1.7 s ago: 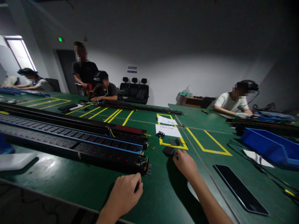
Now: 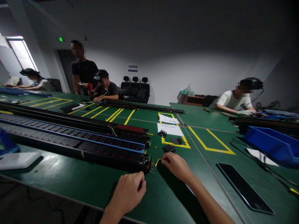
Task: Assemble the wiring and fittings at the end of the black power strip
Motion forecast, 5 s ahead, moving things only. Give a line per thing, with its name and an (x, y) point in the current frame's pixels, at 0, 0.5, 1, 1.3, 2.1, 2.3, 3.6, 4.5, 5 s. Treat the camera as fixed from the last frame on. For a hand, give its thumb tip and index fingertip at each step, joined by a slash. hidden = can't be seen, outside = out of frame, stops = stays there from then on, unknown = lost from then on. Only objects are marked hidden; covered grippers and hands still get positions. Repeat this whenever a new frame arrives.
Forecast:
small black module with wires: (169, 149) (169, 148) (165, 149) (165, 148) (163, 146) (170, 148) stops
left hand: (142, 182)/(142, 186) (149, 171)/(148, 173) (153, 148)/(151, 148) (149, 147)/(150, 146) (152, 149)/(153, 147) (152, 147)/(153, 146) (147, 140)/(148, 139) (151, 145)/(151, 145) (152, 151)/(151, 150)
right hand: (164, 161)/(163, 162) (162, 157)/(163, 158) (157, 148)/(160, 152) (155, 146)/(158, 150) (155, 145)/(153, 147) (154, 144)/(153, 146) (155, 145)/(153, 145) (155, 146)/(154, 149) (159, 146)/(157, 146)

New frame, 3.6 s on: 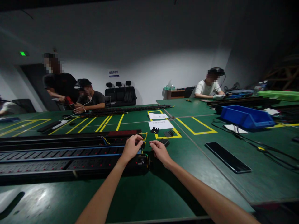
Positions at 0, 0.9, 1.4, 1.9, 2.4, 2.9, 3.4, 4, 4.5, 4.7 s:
left hand: (142, 141)/(143, 140) (146, 144)/(147, 144) (149, 149)/(148, 149) (139, 140)/(139, 139) (139, 145)/(135, 148) stops
right hand: (151, 143)/(149, 144) (151, 144)/(150, 147) (154, 143)/(153, 144) (157, 139)/(154, 140) (146, 148)/(145, 154) (146, 149)/(143, 150) (145, 151)/(141, 150) (147, 145)/(143, 149) stops

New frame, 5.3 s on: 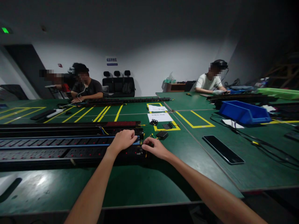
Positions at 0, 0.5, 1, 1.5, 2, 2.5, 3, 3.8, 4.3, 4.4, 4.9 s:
blue-edged power strip: (58, 142) (58, 142) (58, 142) (58, 142) (55, 142) (58, 141) (68, 140) (77, 140) stops
left hand: (136, 136)/(132, 139) (133, 137)/(132, 137) (135, 138)/(133, 138) (135, 138)/(132, 138) (131, 136)/(132, 137) (134, 136)/(135, 138) (140, 137)/(141, 138) stops
right hand: (142, 145)/(144, 145) (144, 160)/(144, 146) (141, 163)/(141, 148) (133, 165)/(134, 149) (142, 146)/(139, 143) (140, 147)/(139, 147) (148, 147)/(147, 146) (152, 135)/(151, 142) (154, 133)/(151, 139) (155, 132)/(152, 138) (148, 140)/(149, 143)

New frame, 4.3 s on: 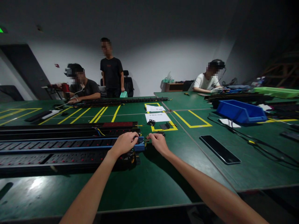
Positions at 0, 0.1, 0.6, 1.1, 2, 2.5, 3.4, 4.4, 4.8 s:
right hand: (150, 134)/(148, 140) (152, 133)/(149, 139) (145, 141)/(146, 144) (145, 142)/(146, 144) (144, 142)/(148, 146) stops

